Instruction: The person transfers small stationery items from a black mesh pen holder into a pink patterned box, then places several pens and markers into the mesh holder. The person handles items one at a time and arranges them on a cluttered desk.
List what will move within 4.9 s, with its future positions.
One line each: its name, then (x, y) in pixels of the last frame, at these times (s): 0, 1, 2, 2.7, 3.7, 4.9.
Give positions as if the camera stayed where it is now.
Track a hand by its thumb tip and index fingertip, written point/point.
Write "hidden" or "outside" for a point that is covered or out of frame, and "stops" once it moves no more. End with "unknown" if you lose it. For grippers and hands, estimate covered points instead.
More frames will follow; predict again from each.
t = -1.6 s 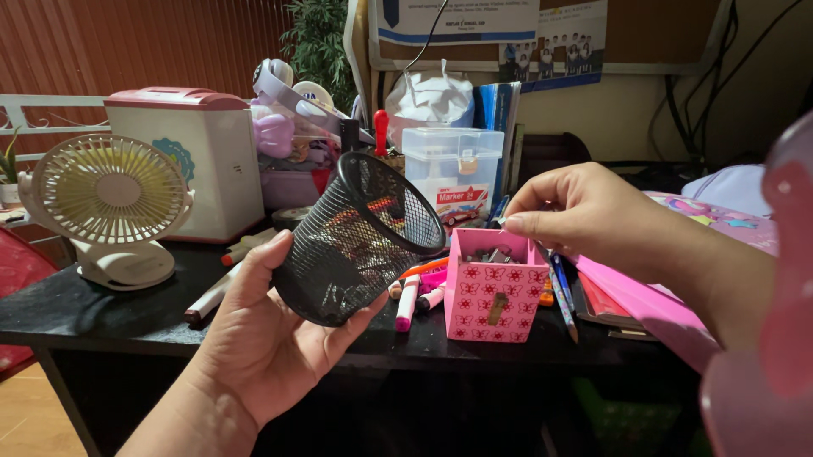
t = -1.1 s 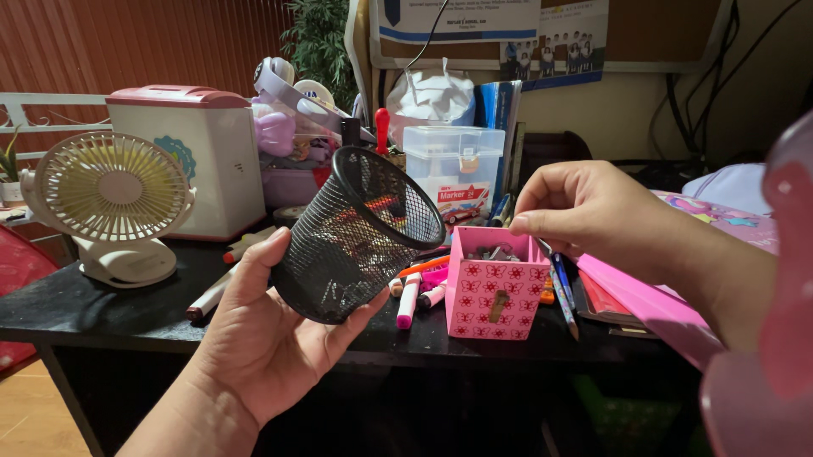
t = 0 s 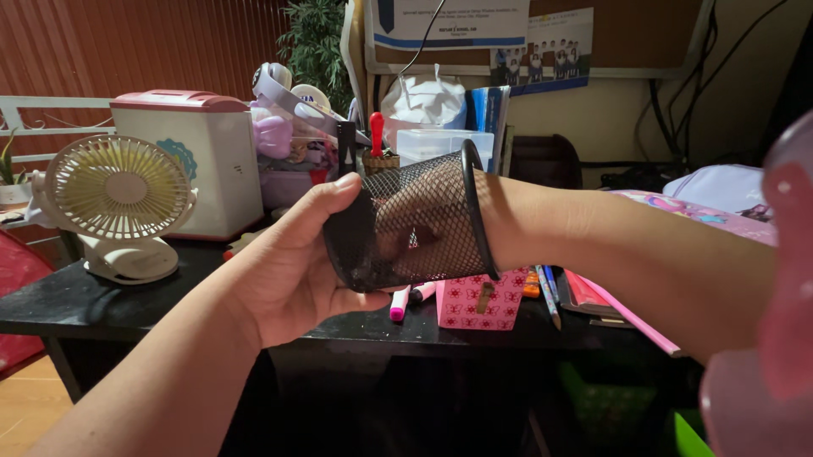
black mesh pen holder: (409, 222) (354, 207) (330, 199) (336, 197) (293, 151) (336, 180)
small silver staple strip: (413, 237) (460, 154) (558, 186) (493, 215) hidden hidden
left hand: (351, 176)/(397, 210) (286, 181)/(355, 202) (261, 181)/(342, 206) (267, 183)/(343, 202) (228, 133)/(300, 157) (278, 159)/(336, 184)
right hand: (402, 273)/(389, 259) (483, 145)/(466, 139) (568, 181)/(556, 180) (512, 213)/(499, 212) (515, 352)/(511, 329) (543, 322)/(553, 319)

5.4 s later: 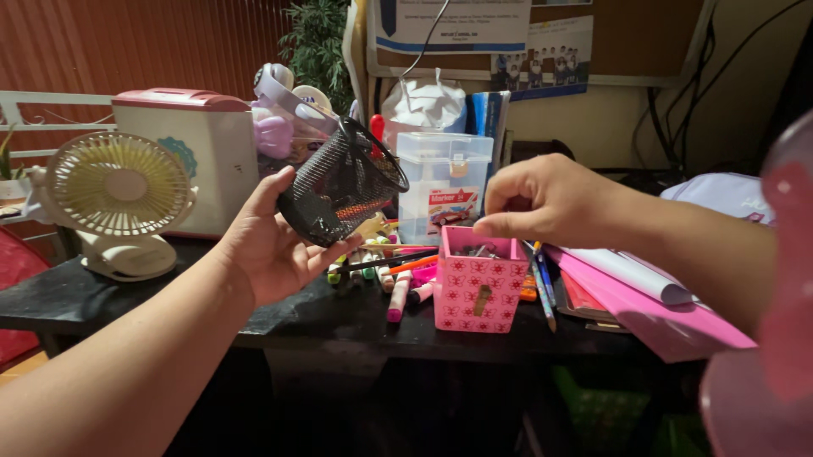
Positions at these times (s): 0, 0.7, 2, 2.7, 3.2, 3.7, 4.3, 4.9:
black mesh pen holder: (340, 185) (398, 205) (388, 211) (392, 214) (402, 219) (399, 209) (386, 182) (352, 191)
left hand: (288, 164)/(339, 188) (348, 161)/(395, 202) (331, 176)/(389, 212) (344, 172)/(391, 212) (355, 165)/(397, 210) (350, 159)/(393, 198) (330, 144)/(383, 180) (290, 164)/(352, 194)
right hand: (485, 224)/(501, 231) (389, 238)/(367, 226) (462, 179)/(452, 172) (429, 233)/(405, 223) (413, 268)/(385, 271) (420, 245)/(386, 262) (405, 186)/(384, 178) (486, 175)/(470, 171)

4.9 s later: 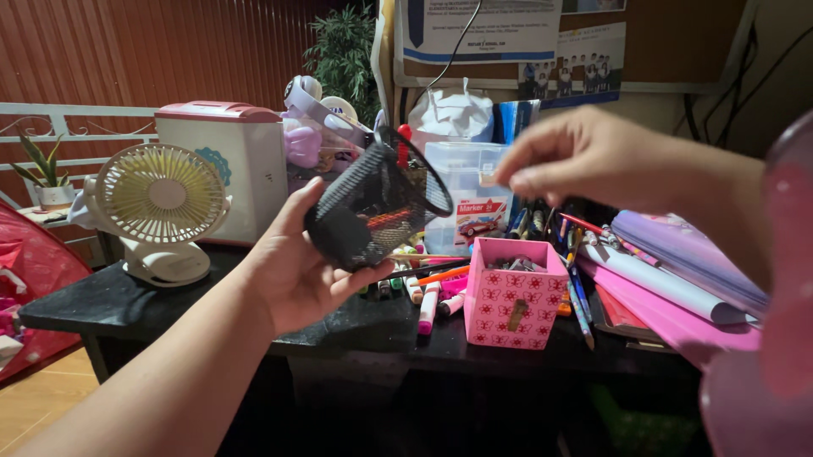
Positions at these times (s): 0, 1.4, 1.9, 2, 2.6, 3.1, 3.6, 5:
black mesh pen holder: (373, 203) (398, 204) (403, 209) (411, 218) (442, 234) (441, 230) (388, 213) (427, 214)
left hand: (313, 177)/(374, 206) (341, 167)/(388, 196) (348, 167)/(397, 200) (362, 170)/(407, 206) (395, 173)/(429, 206) (394, 172)/(426, 201) (335, 170)/(381, 204) (378, 159)/(420, 201)
right hand: (512, 186)/(494, 182) (499, 209)/(486, 198) (483, 214)/(461, 205) (460, 239)/(440, 225) (436, 287)/(422, 270) (429, 278)/(418, 261) (526, 236)/(523, 235) (465, 209)/(451, 204)

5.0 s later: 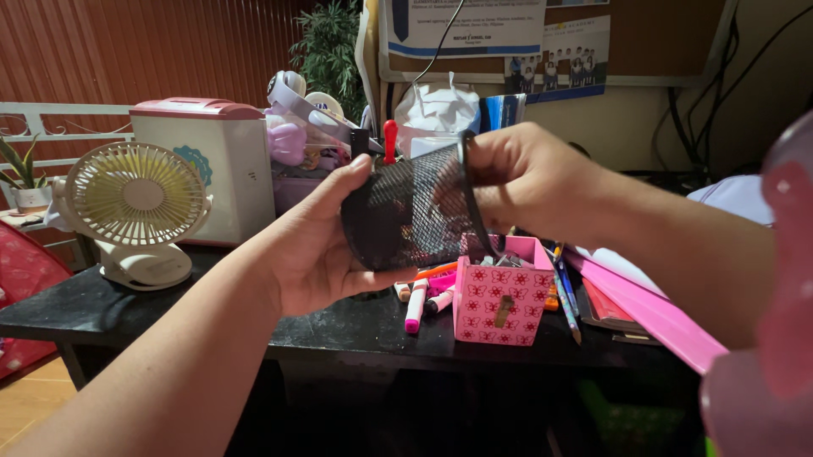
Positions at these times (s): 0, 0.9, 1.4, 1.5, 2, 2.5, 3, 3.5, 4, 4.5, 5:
black mesh pen holder: (414, 209) (392, 199) (392, 200) (392, 201) (393, 202) (416, 196) (422, 202) (421, 203) (386, 194) (385, 189) (431, 202)
small silver staple strip: hidden (514, 206) (507, 211) (511, 254) hidden hidden hidden hidden hidden hidden hidden
left hand: (363, 154)/(408, 197) (330, 158)/(386, 196) (332, 159)/(386, 193) (330, 160)/(384, 195) (332, 161)/(384, 196) (349, 171)/(396, 179) (369, 173)/(406, 171) (364, 174)/(403, 174) (324, 176)/(367, 177) (317, 175)/(367, 176) (331, 167)/(411, 170)
right hand: (453, 205)/(439, 199) (517, 197)/(511, 197) (518, 199)/(511, 204) (517, 202)/(509, 207) (515, 201)/(498, 204) (483, 182)/(467, 173) (432, 246)/(413, 234) (437, 244)/(421, 233) (520, 169)/(508, 163) (512, 193)/(500, 194) (478, 162)/(457, 145)

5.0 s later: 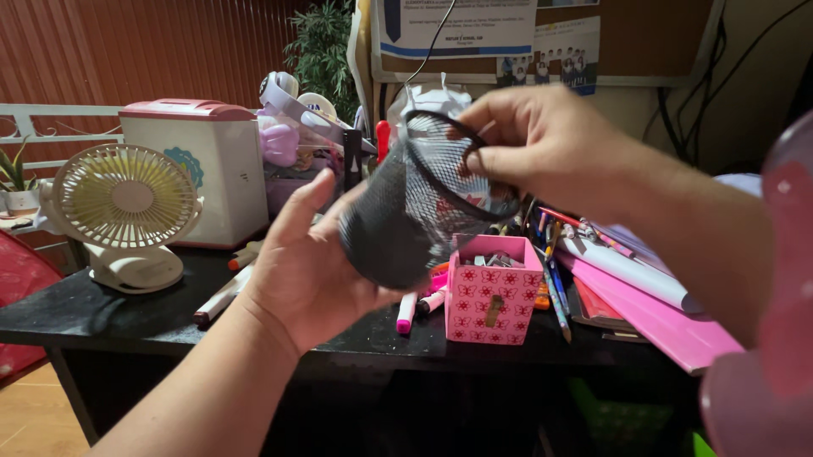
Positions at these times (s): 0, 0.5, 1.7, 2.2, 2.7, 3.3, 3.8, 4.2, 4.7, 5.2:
black mesh pen holder: (422, 203) (418, 198) (395, 212) (409, 213) (416, 225) (404, 189) (421, 216) (377, 193) (338, 180) (337, 185)
small silver staple strip: hidden hidden hidden hidden hidden hidden hidden hidden (435, 212) (486, 231)
left hand: (322, 168)/(402, 171) (338, 187)/(410, 204) (339, 199)/(389, 190) (355, 196)/(388, 175) (363, 203)/(393, 176) (318, 183)/(383, 159) (328, 192)/(396, 179) (292, 171)/(393, 185) (315, 183)/(417, 205) (273, 179)/(372, 197)
right hand: (469, 163)/(448, 146) (443, 134)/(420, 100) (427, 240)/(342, 228) (423, 252)/(376, 242) (432, 266)/(402, 262) (455, 166)/(440, 166) (399, 220)/(388, 213) (417, 184)/(405, 191) (435, 198)/(424, 210) (490, 228)/(493, 230)

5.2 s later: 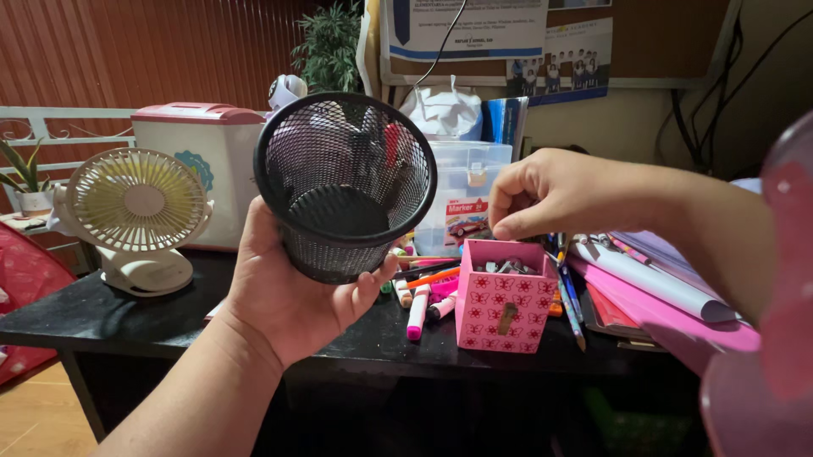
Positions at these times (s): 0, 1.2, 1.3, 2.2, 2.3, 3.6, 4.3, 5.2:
black mesh pen holder: (343, 187) (410, 208) (401, 205) (367, 197) (375, 194) (382, 209) (373, 212) (372, 210)
small silver staple strip: hidden hidden hidden hidden hidden (473, 177) (506, 235) hidden
left hand: (278, 181)/(378, 199) (357, 168)/(405, 195) (342, 168)/(384, 195) (298, 179)/(352, 190) (300, 181)/(358, 187) (317, 187)/(354, 205) (309, 193)/(348, 211) (307, 192)/(356, 211)
right hand: (497, 230)/(500, 232) (439, 241)/(409, 242) (458, 215)/(429, 215) (516, 208)/(505, 207) (517, 169)/(497, 174) (485, 159)/(477, 163) (515, 227)/(497, 214) (509, 209)/(498, 211)

